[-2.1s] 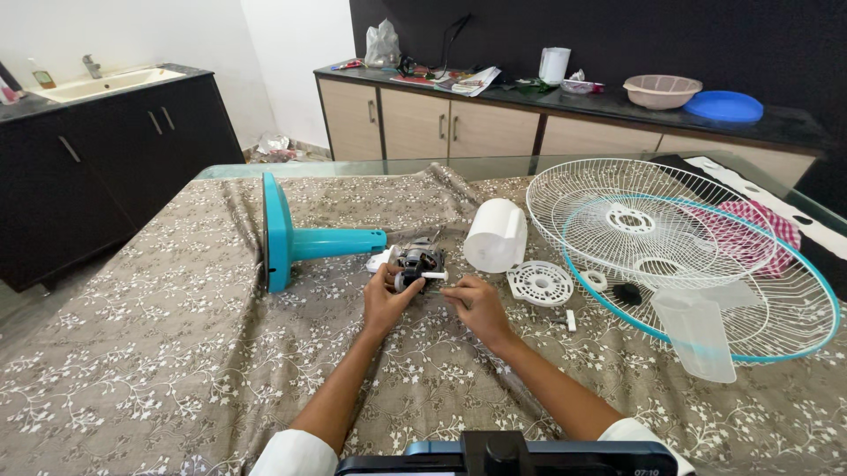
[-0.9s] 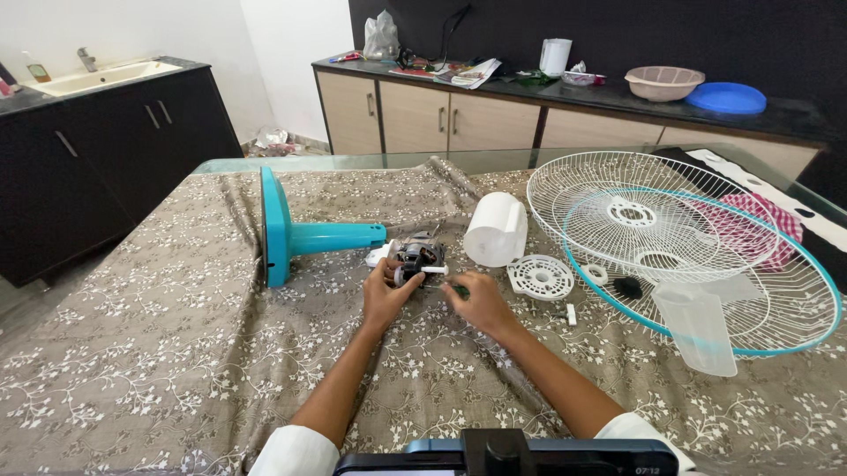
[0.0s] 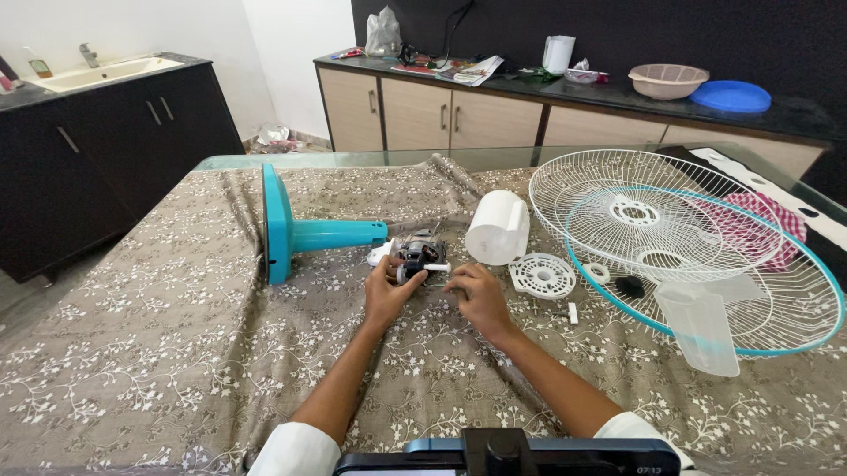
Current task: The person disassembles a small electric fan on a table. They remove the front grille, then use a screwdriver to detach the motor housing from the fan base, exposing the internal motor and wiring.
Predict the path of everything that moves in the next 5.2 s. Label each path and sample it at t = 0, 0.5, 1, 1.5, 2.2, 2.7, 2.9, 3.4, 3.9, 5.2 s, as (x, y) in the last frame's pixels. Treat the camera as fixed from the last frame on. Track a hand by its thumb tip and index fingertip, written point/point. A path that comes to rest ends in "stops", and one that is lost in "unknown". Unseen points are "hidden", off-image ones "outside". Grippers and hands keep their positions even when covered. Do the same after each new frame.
left hand: (424, 274)/(405, 268) (424, 275)/(404, 268) (423, 274)/(404, 268) (422, 273)/(403, 267) (422, 275)/(403, 267) (422, 275)/(402, 267) (422, 272)/(402, 267) (423, 274)/(403, 266) (423, 275)/(403, 268) (411, 282)/(405, 297)
right hand: (453, 290)/(446, 290) (450, 292)/(448, 283) (446, 290)/(446, 283) (445, 290)/(448, 286) (443, 288)/(449, 282) (448, 294)/(448, 285) (447, 294)/(446, 284) (449, 286)/(451, 287) (452, 287)/(451, 281) (457, 280)/(458, 272)

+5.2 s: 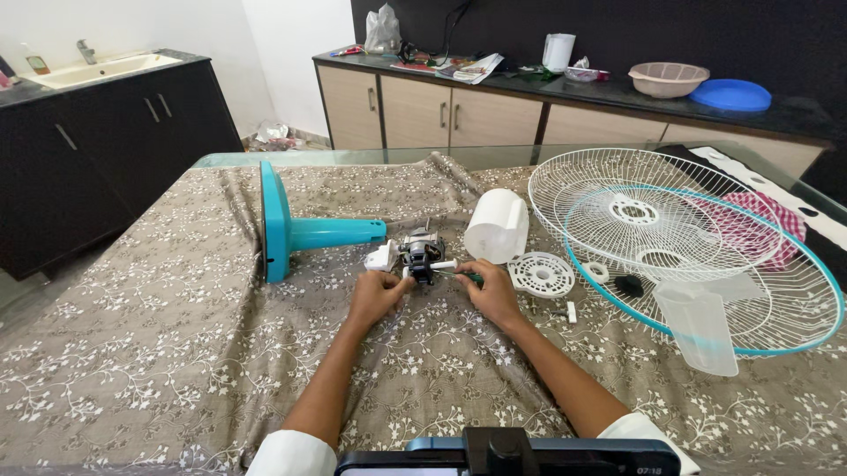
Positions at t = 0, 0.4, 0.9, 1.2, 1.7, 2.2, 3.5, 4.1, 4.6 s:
green-handled screwdriver: (463, 275) (463, 277) (465, 283) (453, 284) (452, 285) (451, 286) (444, 297) stops
left hand: (410, 279)/(404, 294) (427, 292)/(423, 294) (428, 288)/(425, 295) (420, 278)/(420, 289) (419, 280)/(419, 284) (415, 284)/(417, 281) (418, 269)/(399, 253) stops
right hand: (456, 278)/(457, 269) (457, 282)/(455, 274) (461, 282)/(460, 283) (449, 282)/(449, 282) (450, 279)/(449, 290) (452, 281)/(444, 285) (441, 288)/(431, 302) (441, 286)/(432, 299) (445, 294)/(442, 288)

